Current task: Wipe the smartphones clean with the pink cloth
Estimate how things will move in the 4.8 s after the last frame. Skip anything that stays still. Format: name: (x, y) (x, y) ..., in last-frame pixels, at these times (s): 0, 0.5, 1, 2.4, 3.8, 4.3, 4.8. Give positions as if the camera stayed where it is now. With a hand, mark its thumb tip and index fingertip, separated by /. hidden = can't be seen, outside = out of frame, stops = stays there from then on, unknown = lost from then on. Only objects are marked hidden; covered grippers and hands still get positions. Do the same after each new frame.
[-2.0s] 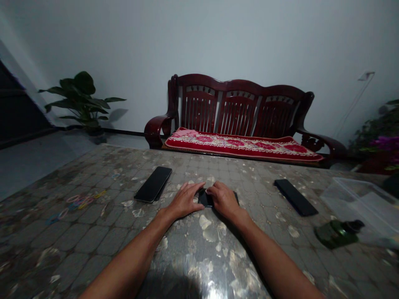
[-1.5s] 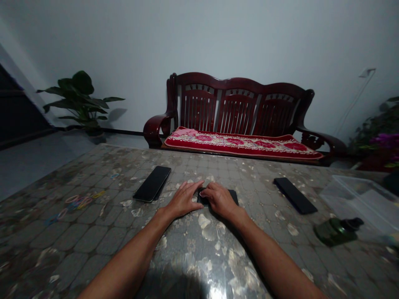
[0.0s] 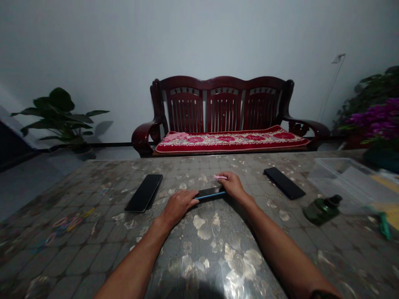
iridescent blue smartphone: (209, 194) (209, 193) (208, 188) (208, 185) (204, 186) stops
small pink cloth: (221, 177) (222, 174) (228, 167) (203, 188) (218, 178) (219, 181) (208, 184)
left hand: (198, 200)/(199, 195) (200, 199)/(200, 194) (199, 192)/(198, 192) (199, 192)/(199, 189) (197, 191)/(198, 190) (197, 194)/(202, 191) (207, 195)/(211, 184)
right hand: (218, 179)/(215, 178) (217, 175)/(215, 174) (223, 166)/(221, 164) (209, 190)/(203, 186) (224, 182)/(216, 178) (220, 182)/(218, 182) (211, 185)/(209, 185)

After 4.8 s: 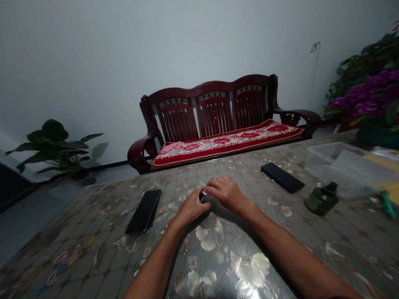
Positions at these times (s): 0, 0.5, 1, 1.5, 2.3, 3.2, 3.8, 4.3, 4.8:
iridescent blue smartphone: (203, 197) (196, 195) (196, 202) (196, 202) (192, 204) (194, 200) (195, 204) (198, 208) (197, 208)
small pink cloth: (204, 192) (212, 180) (203, 187) (202, 186) (197, 191) (210, 187) (205, 185) (203, 188) (200, 192)
left hand: (207, 203)/(209, 191) (200, 206)/(200, 189) (199, 210)/(200, 190) (200, 209)/(200, 191) (199, 208)/(199, 191) (202, 209)/(201, 194) (196, 205)/(202, 197) (191, 201)/(202, 197) (187, 200)/(203, 196)
right hand: (208, 193)/(206, 193) (215, 182)/(207, 176) (211, 188)/(199, 183) (211, 186)/(200, 181) (206, 193)/(193, 182) (209, 187)/(202, 188) (209, 191)/(199, 184) (206, 195)/(198, 190) (203, 199)/(195, 194)

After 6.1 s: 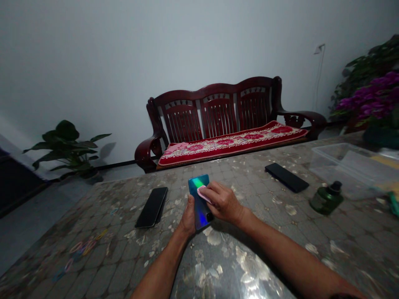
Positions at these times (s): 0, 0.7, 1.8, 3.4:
right hand: (206, 200)/(199, 194) (209, 202)/(200, 198) (206, 202)/(198, 196) (210, 205)/(203, 203)

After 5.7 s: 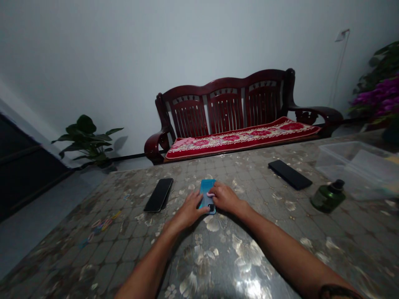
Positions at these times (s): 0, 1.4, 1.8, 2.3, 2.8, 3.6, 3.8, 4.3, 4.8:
small pink cloth: (210, 194) (215, 187) (214, 182) (208, 180) (203, 184) (205, 181) (204, 188) (211, 187) (215, 193)
left hand: (207, 206)/(205, 195) (207, 217)/(212, 200) stops
right hand: (213, 196)/(210, 198) (219, 189)/(214, 190) (217, 184)/(213, 184) (211, 183)/(207, 183) (208, 185)/(202, 185) (208, 183)/(204, 183) (208, 188)/(206, 191) (214, 188)/(210, 190) (218, 194)/(215, 196)

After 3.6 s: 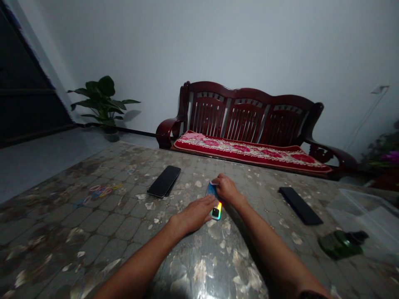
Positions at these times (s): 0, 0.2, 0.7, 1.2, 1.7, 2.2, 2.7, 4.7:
small pink cloth: (214, 184) (212, 190) (219, 192) (223, 199) (221, 202) (221, 209) (221, 207) (210, 213)
left hand: (210, 219)/(219, 205) (210, 220)/(218, 206) (209, 219)/(219, 205) (210, 219)/(220, 205) (210, 219)/(219, 204) (209, 220)/(217, 204) (208, 208)/(215, 199) (209, 195)/(215, 196)
right hand: (217, 186)/(212, 185) (216, 192)/(212, 193) (222, 194)/(217, 194) (226, 201)/(221, 201) (224, 204)/(221, 206) (227, 212)/(222, 215) (227, 211)/(219, 212) (215, 216)/(211, 219)

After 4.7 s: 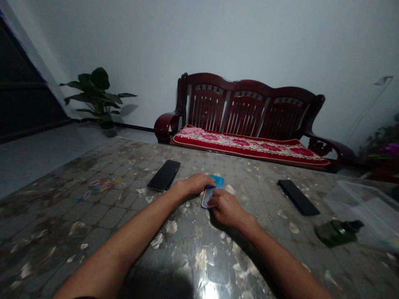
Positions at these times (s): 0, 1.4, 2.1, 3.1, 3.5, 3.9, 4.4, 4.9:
small pink cloth: (210, 205) (213, 212) (221, 205) (216, 201) (216, 202) stops
right hand: (215, 208)/(211, 211) (218, 216)/(214, 217) (227, 208)/(221, 207) (223, 203)/(215, 205) (223, 208)/(218, 209) (222, 209)/(216, 210) (223, 208)/(216, 209) (220, 207)/(213, 208)

